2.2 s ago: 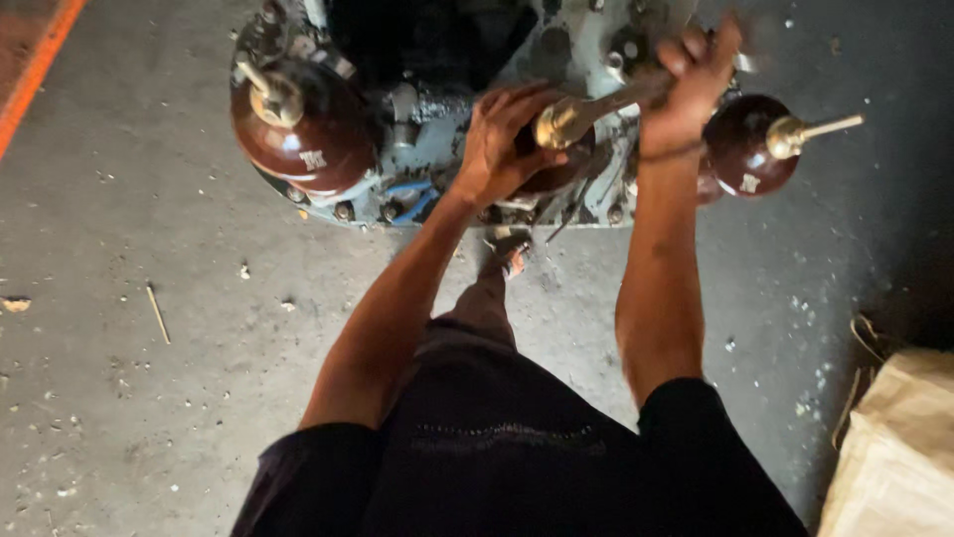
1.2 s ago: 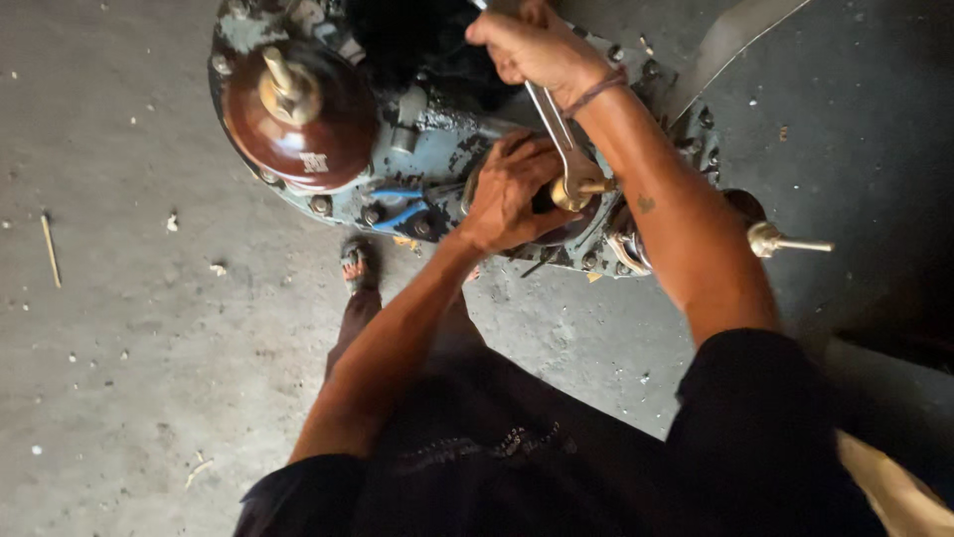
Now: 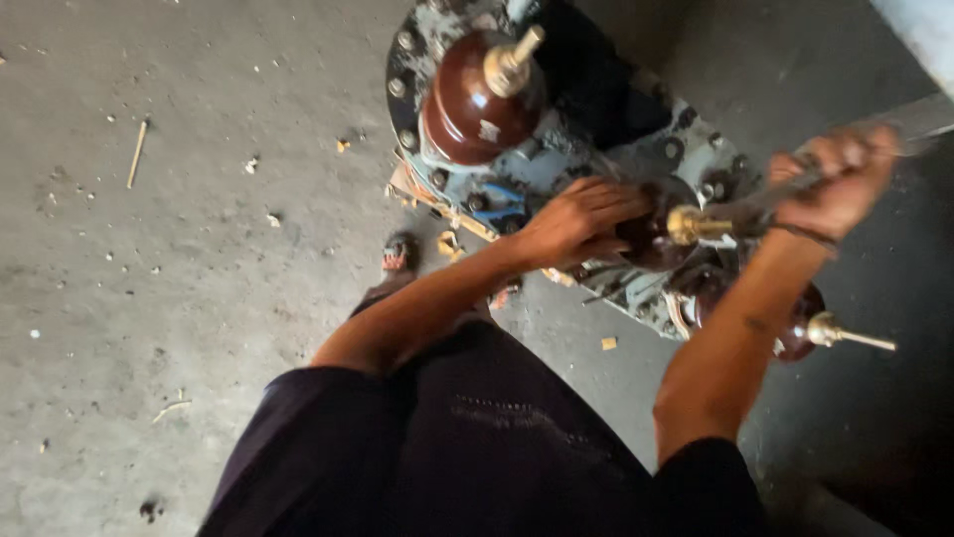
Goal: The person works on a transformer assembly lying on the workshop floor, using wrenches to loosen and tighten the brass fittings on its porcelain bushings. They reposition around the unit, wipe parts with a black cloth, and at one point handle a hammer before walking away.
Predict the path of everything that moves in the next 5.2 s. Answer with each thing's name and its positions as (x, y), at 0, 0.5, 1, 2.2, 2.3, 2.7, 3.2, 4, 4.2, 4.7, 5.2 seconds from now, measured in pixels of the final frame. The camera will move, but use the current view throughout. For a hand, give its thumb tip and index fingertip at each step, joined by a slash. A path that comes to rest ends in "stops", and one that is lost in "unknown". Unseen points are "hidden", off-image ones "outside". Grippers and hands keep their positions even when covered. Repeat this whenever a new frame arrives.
large steel open-ended wrench: (820, 173) (799, 116) (665, 69) (429, 57) outside (609, 105) (595, 96) (586, 103) (584, 108) (580, 99) (648, 151)
brass bushing nut: (505, 70) (505, 70) (505, 70) (524, 85) (528, 101) (517, 85) (517, 85) (517, 85) (517, 85) (517, 85) (528, 110)
left hand: (622, 256)/(647, 202) (551, 130)/(533, 64) (547, 133)/(529, 61) (445, 105)/(459, 72) (565, 152)/(544, 103) (553, 161)/(540, 86) (540, 98)/(557, 30) (544, 96)/(545, 77) (551, 77)/(558, 83) (526, 148)/(542, 82) (529, 150)/(543, 86)
right hand: (893, 121)/(861, 159) (912, 75)/(843, 95) (768, 9)/(719, 41) (407, 37)/(445, 81) outside/(516, 6) (576, 88)/(612, 130) (556, 72)/(576, 93) (549, 69)/(572, 94) (562, 70)/(580, 89) (558, 67)/(571, 88) (731, 137)/(695, 132)

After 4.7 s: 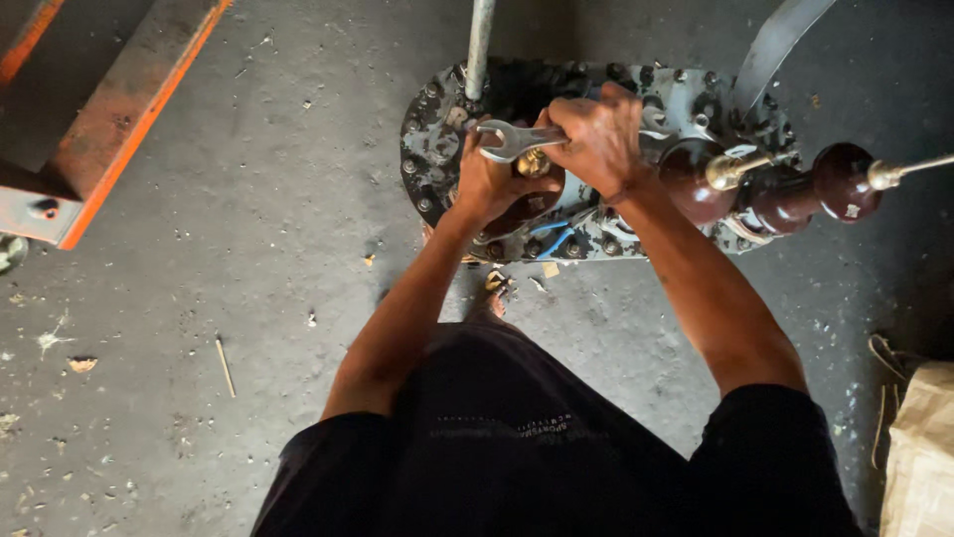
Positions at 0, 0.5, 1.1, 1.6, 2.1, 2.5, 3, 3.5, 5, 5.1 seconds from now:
large steel open-ended wrench: (574, 134) (636, 129) (599, 213) (494, 86) (618, 197) (462, 115) (572, 236) (604, 108) (469, 170) (484, 93)
left hand: (547, 189)/(529, 136) (552, 190)/(532, 138) (552, 190)/(534, 141) (559, 190)/(540, 143) (562, 190)/(549, 147) (566, 191)/(546, 147) (561, 189)/(547, 148) (563, 193)/(546, 141) stops
right hand: (543, 123)/(562, 131) (697, 80)/(666, 94) (642, 194)/(617, 197) (435, 81)/(458, 78) (650, 148)/(639, 134) (435, 132)/(463, 123) (582, 229)/(584, 207) (597, 40)/(589, 57) (442, 191)/(467, 177) (441, 96)/(471, 99)

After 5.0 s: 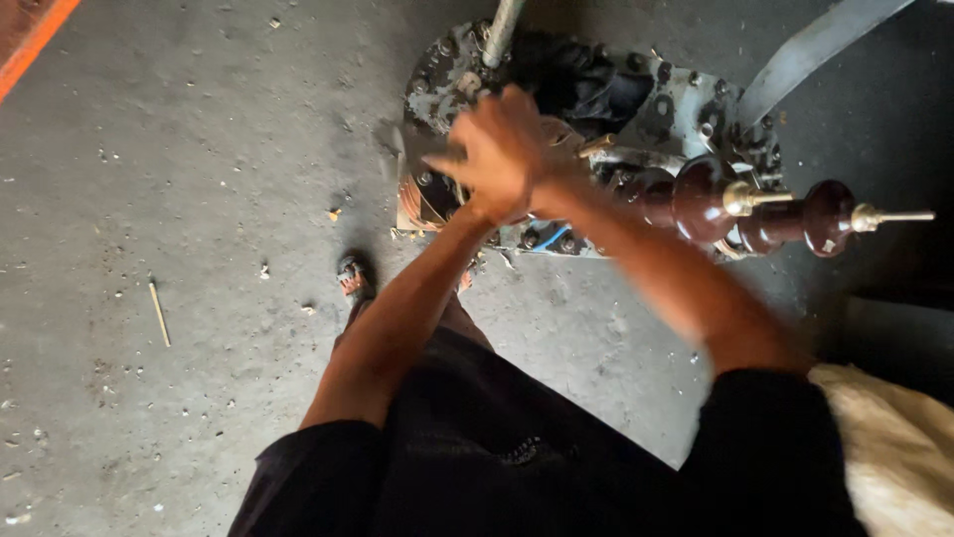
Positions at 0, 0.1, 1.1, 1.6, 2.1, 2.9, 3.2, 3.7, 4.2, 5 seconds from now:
large steel open-ended wrench: (480, 149) (512, 65) (467, 110) (591, 71) (577, 72) (632, 205) (644, 121) (545, 62) (560, 68) (569, 94)
brass bushing nut: hidden (563, 162) (553, 168) (551, 162) (541, 160) (546, 155) (537, 158) (537, 166) (537, 168) (525, 164)
left hand: (573, 184)/(562, 131) (579, 185)/(564, 131) (569, 179)/(561, 139) (570, 184)/(558, 129) (563, 183)/(550, 127) (567, 179)/(556, 129) (566, 183)/(555, 132) (561, 187)/(545, 131) (562, 186)/(551, 130) (555, 183)/(543, 128)
right hand: (448, 167)/(476, 155) (465, 60)/(494, 68) (423, 121)/(468, 103) outside/(601, 43) outside/(584, 47) (685, 203)/(659, 203) (702, 91)/(680, 96) outside/(557, 41) (574, 1)/(569, 50) (609, 44)/(591, 81)

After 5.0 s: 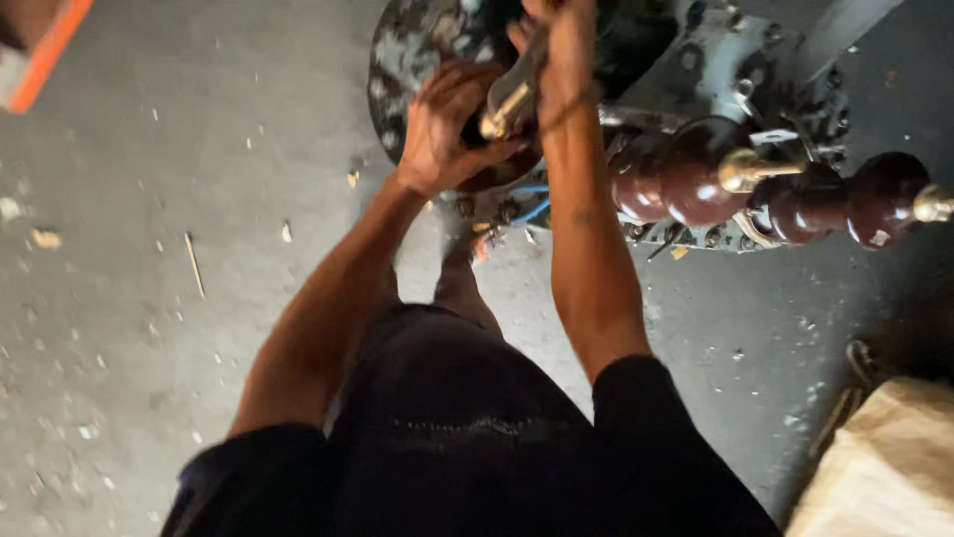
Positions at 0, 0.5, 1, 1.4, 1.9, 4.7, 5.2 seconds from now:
large steel open-ended wrench: (549, 37) (584, 58) (626, 112) (602, 43) (561, 38) hidden (588, 148)
black cloth: (604, 42) (604, 42) (604, 42) (604, 42) (604, 42) (662, 85) (454, 183)
left hand: (517, 144)/(502, 77) (515, 145)/(499, 81) (520, 140)/(507, 79) (522, 145)/(509, 78) (512, 141)/(496, 74) (679, 103)/(684, 101) (401, 244)/(430, 184)
right hand: outside/(574, 19) (621, 3)/(599, 46) (680, 88)/(642, 114) outside/(617, 34) outside/(564, 4) (625, 100)/(682, 88) (430, 232)/(492, 207)

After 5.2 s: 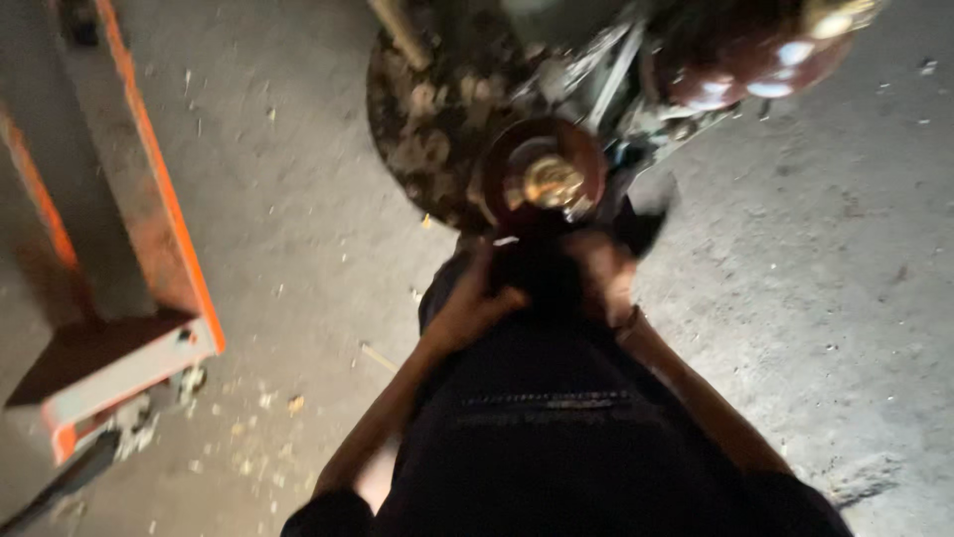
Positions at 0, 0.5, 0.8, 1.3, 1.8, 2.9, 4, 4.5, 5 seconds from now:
black cloth: (552, 261) (573, 103) (523, 263) (607, 254) hidden (778, 7) outside (855, 153) outside
left hand: (525, 293)/(508, 229) (528, 70)/(540, 22) (491, 233)/(455, 200) (556, 248)/(519, 213) unknown
right hand: (539, 268)/(572, 206) (540, 286)/(547, 267) (526, 289)/(542, 230) (557, 284)/(546, 233) (721, 210)/(741, 213) (643, 2)/outside (735, 145)/(740, 134) (717, 175)/(708, 154) outside

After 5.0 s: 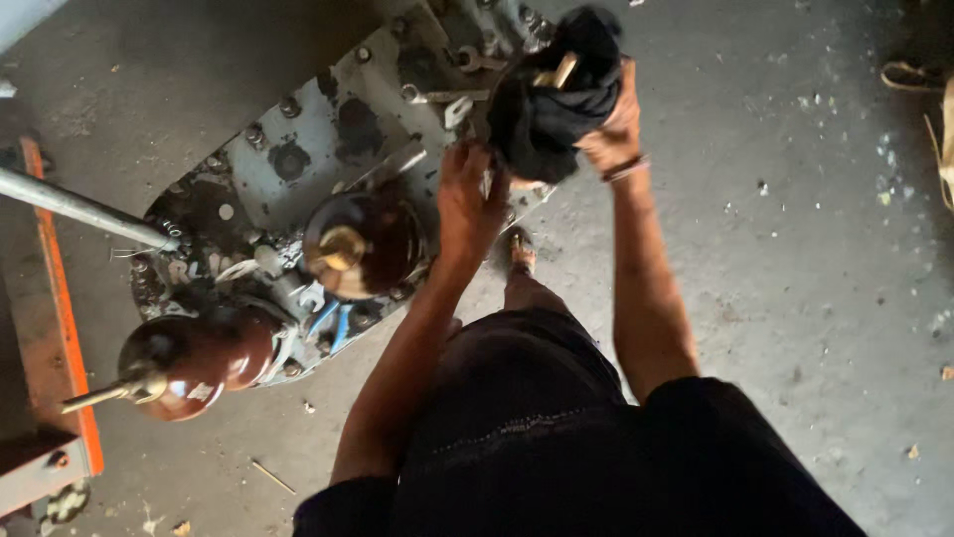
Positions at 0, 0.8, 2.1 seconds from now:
black cloth: (555, 101) (628, 97) (474, 81)
left hand: (500, 161)/(486, 140) (490, 283)/(482, 270) (432, 348)/(424, 340)
right hand: (559, 126)/(607, 53) (570, 151)/(580, 116) (475, 123)/(484, 55)

